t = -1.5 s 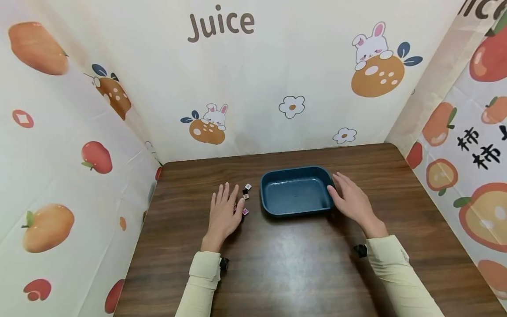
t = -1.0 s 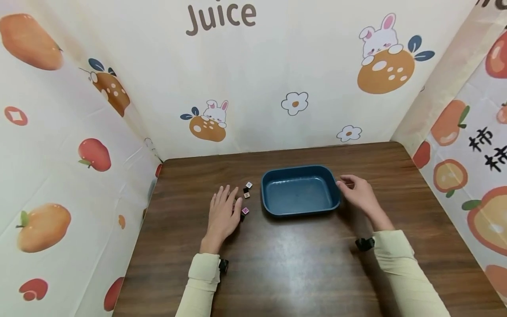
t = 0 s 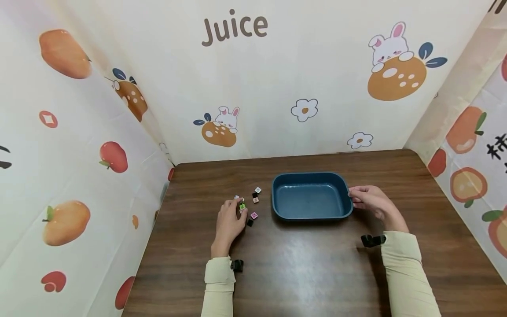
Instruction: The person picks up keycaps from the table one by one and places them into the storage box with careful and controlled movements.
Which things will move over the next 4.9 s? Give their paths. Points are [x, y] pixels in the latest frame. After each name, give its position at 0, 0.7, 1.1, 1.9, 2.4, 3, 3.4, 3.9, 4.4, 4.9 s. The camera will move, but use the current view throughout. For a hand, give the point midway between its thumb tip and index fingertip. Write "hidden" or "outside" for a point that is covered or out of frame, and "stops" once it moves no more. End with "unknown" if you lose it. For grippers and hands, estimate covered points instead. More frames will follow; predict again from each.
black keycap: [250, 223] [250, 223] [250, 223] [249, 221] [248, 218] [248, 213] [254, 207] [261, 203] [267, 204] [270, 199]
left hand: [244, 205] [246, 216] [253, 227] [249, 224] [249, 223] [249, 216] [254, 209] [262, 206] [267, 207] [270, 203]

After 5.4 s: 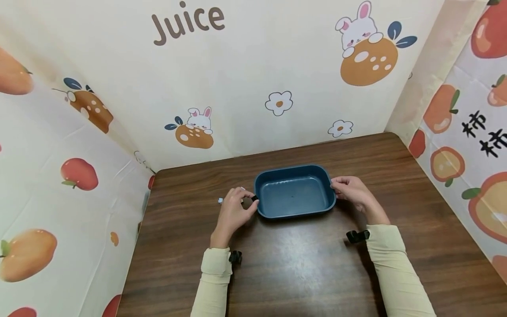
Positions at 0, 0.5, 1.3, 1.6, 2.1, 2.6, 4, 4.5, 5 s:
black keycap: [254, 198] [259, 193] [274, 189] [277, 190] [278, 190] [286, 193] [283, 193] [284, 210] [284, 210]
left hand: [256, 201] [261, 196] [276, 192] [279, 192] [281, 193] [288, 196] [284, 195] [272, 191] [257, 191]

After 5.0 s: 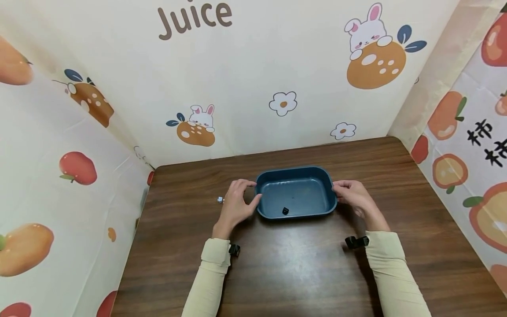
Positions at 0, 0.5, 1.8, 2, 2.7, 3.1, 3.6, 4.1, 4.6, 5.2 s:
pink keycap: hidden hidden hidden hidden [226, 215] [226, 215] [226, 216] [225, 213] [226, 208] [230, 204]
left hand: [258, 191] [241, 195] [228, 209] [226, 212] [226, 218] [225, 218] [225, 218] [225, 216] [226, 211] [229, 207]

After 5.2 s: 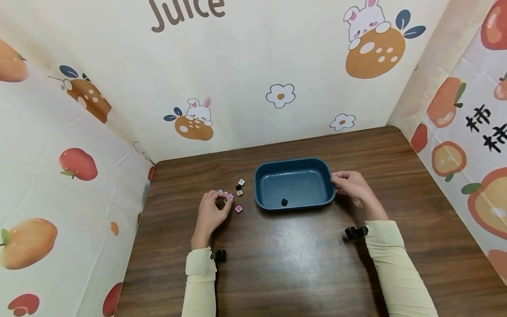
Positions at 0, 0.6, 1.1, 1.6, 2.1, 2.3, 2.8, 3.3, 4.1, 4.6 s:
pink keycap: [230, 197] [232, 197] [234, 196] [235, 195] [236, 193] [236, 192] [236, 191] [237, 187] [239, 188] [241, 185]
left hand: [230, 200] [232, 201] [234, 200] [234, 199] [236, 197] [236, 197] [236, 194] [237, 191] stops

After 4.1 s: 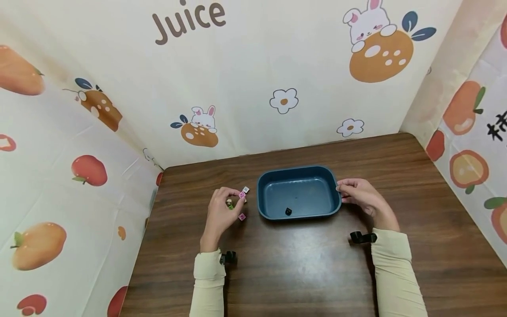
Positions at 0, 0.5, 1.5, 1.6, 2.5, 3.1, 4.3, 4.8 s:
pink keycap: [242, 195] [244, 192] [257, 188] [259, 188] [271, 189] [278, 194] [283, 197] [284, 205]
left hand: [243, 199] [244, 196] [257, 192] [258, 191] [272, 194] [277, 197] [283, 199] [272, 194]

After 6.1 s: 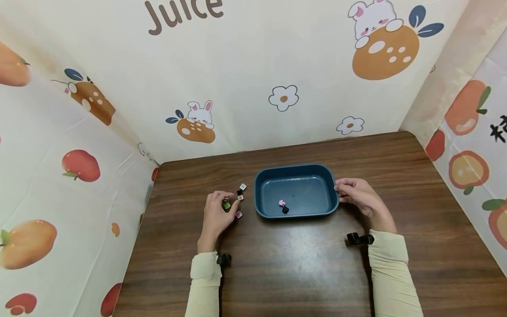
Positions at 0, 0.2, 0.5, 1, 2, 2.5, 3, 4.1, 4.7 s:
left hand: [236, 200] [232, 202] [228, 205] [228, 207] [228, 208] [227, 209] [226, 209] [226, 205] [229, 200]

